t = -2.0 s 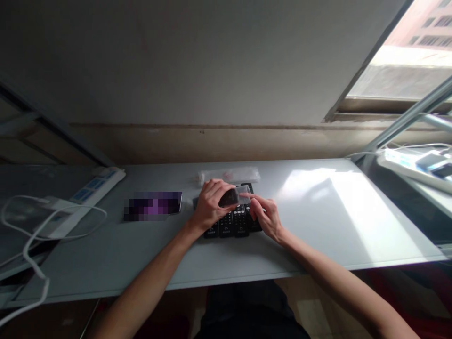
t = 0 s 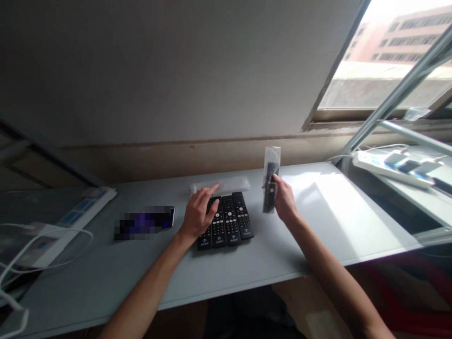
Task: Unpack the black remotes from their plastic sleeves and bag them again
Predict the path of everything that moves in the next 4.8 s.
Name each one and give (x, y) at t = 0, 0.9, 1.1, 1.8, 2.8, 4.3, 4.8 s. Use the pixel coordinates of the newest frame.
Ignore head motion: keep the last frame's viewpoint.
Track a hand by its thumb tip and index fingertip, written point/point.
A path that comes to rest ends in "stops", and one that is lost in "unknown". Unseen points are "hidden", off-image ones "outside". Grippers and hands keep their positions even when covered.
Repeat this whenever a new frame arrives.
black remote in clear plastic sleeve: (270, 186) (279, 208) stops
clear plastic sleeve: hidden hidden (222, 187) (222, 186) (219, 183) (203, 202) (205, 204)
left hand: (218, 201)/(220, 187) (213, 203)/(220, 201) (215, 201)/(221, 199) (215, 202)/(220, 205) (211, 199)/(216, 202) (215, 205)/(210, 181) (199, 199)/(207, 180)
right hand: (272, 176)/(266, 182) (233, 198)/(229, 187) (236, 197)/(233, 190) (236, 195)/(234, 189) (245, 186)/(246, 176) (233, 199)/(229, 196) (222, 231)/(216, 216)

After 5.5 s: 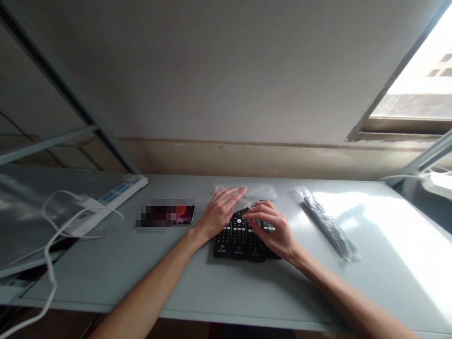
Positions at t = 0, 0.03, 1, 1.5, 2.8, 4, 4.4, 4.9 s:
black remote control: (269, 231) (269, 231) (269, 231) (269, 231) (289, 221) (267, 210) (253, 218) (265, 210)
clear plastic sleeve: (230, 203) (230, 203) (235, 213) (232, 207) (234, 208) (230, 209) (222, 208) (229, 205)
left hand: (234, 205)/(248, 192) (236, 205)/(247, 192) (237, 209)/(245, 214) (227, 202)/(245, 195) (239, 208)/(242, 207) (243, 212)/(242, 206) (244, 211)/(238, 210) (255, 227)/(257, 199)
right hand: (250, 219)/(241, 220) (250, 220)/(240, 221) (253, 218)/(249, 217) (251, 219)/(246, 219) (303, 229)/(301, 214) (293, 199)/(292, 203) (266, 218)/(275, 212) (279, 205)/(291, 203)

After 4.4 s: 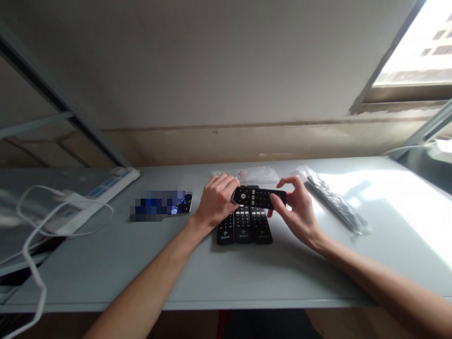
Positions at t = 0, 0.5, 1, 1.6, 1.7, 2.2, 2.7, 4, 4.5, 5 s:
black remote control: (256, 197) (268, 186) (259, 195) (249, 200) (246, 200) (240, 203) (244, 204) (240, 192) (224, 197) (232, 198)
clear plastic sleeve: (220, 192) (228, 186) (220, 191) (220, 194) (220, 194) (216, 195) (219, 196) (235, 192) (234, 197) (242, 193)
left hand: (245, 194)/(238, 193) (258, 207)/(258, 177) (255, 204)/(249, 189) (254, 204)/(249, 193) (254, 205)/(250, 194) (257, 207)/(254, 200) (261, 211)/(259, 189) (235, 191)/(236, 190) (238, 193)/(240, 196) (242, 194)/(248, 187)
right hand: (269, 195)/(279, 190) (283, 180)/(295, 177) (271, 193)/(291, 192) (266, 205)/(277, 206) (265, 205)/(274, 209) (255, 215)/(253, 215) (254, 216)/(252, 200) (265, 201)/(274, 184) (254, 214)/(243, 202) (264, 200)/(261, 205)

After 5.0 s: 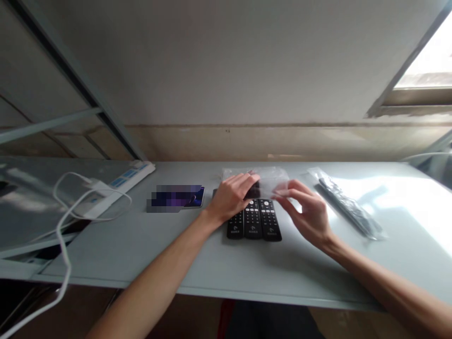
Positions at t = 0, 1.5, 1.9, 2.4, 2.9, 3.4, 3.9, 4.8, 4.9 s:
black remote control: (244, 193) hidden (327, 200) stops
clear plastic sleeve: (254, 189) hidden (325, 196) stops
clear plastic sleeve: hidden hidden (252, 174) (256, 177) (258, 173) (254, 169) (249, 167) (247, 185) (247, 184)
left hand: (253, 190)/(259, 185) (266, 211)/(274, 195) (265, 205)/(271, 196) (264, 202)/(271, 195) (264, 200)/(270, 195) (261, 190)/(264, 188) (252, 175)/(254, 175) (245, 181)/(244, 186) (244, 182)/(244, 187)
right hand: (277, 197)/(273, 201) (307, 194)/(299, 162) (272, 189)/(263, 176) (277, 194)/(271, 183) (282, 192)/(276, 170) (287, 187)/(277, 168) (286, 190)/(272, 173) (267, 200)/(267, 203) (267, 200)/(269, 200)

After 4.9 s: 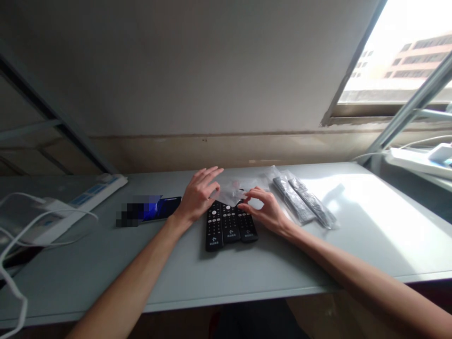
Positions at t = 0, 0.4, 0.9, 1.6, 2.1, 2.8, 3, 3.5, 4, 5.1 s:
black remote control: (246, 219) (246, 219) (246, 219) (246, 219) (246, 219) (246, 219) (246, 219) (246, 219) (248, 216) (252, 186)
clear plastic sleeve: (222, 191) (223, 199) (225, 194) (223, 199) (223, 201) (222, 201) (223, 203) (222, 202) (220, 195) (212, 190)
left hand: (219, 189)/(219, 194) (208, 198)/(225, 195) (230, 195)/(231, 187) (233, 202)/(235, 196) (231, 201)/(232, 198) (229, 205)/(230, 201) (228, 206)/(230, 202) (229, 204)/(229, 202) (226, 193)/(227, 192) (218, 189)/(217, 188)
right hand: (239, 204)/(242, 204) (240, 204)/(242, 209) (246, 196)/(241, 198) (241, 209)/(229, 208) (241, 218)/(222, 216) (238, 218)/(220, 208) (234, 221)/(218, 210) (236, 217)/(224, 215) (244, 210)/(242, 197) (256, 182)/(261, 179)

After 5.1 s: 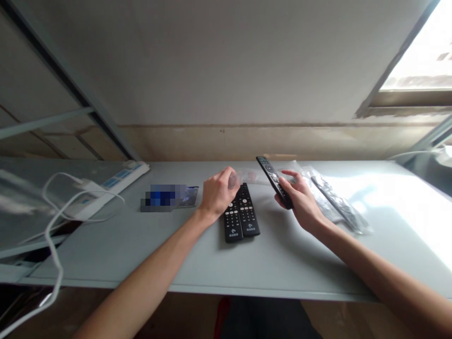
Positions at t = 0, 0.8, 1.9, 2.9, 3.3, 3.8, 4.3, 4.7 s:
black remote control: (273, 180) (273, 176) (254, 194) (246, 186) (231, 188) (224, 189) (245, 181) (248, 177)
clear plastic sleeve: (230, 181) (228, 179) (227, 188) (243, 186) (238, 188) (241, 193) (256, 179) (255, 174)
left hand: (236, 180)/(235, 179) (230, 182)/(235, 176) (238, 191)/(244, 190) (245, 190)/(243, 186) (253, 191)/(245, 189) (256, 192)/(250, 193) (242, 189)/(245, 171) (244, 189)/(247, 168)
right hand: (280, 176)/(283, 173) (279, 177)/(285, 176) (265, 193)/(261, 186) (281, 178)/(277, 185) (266, 192)/(262, 207) (259, 209)/(247, 202) (284, 172)/(280, 174) (268, 179)/(261, 180)

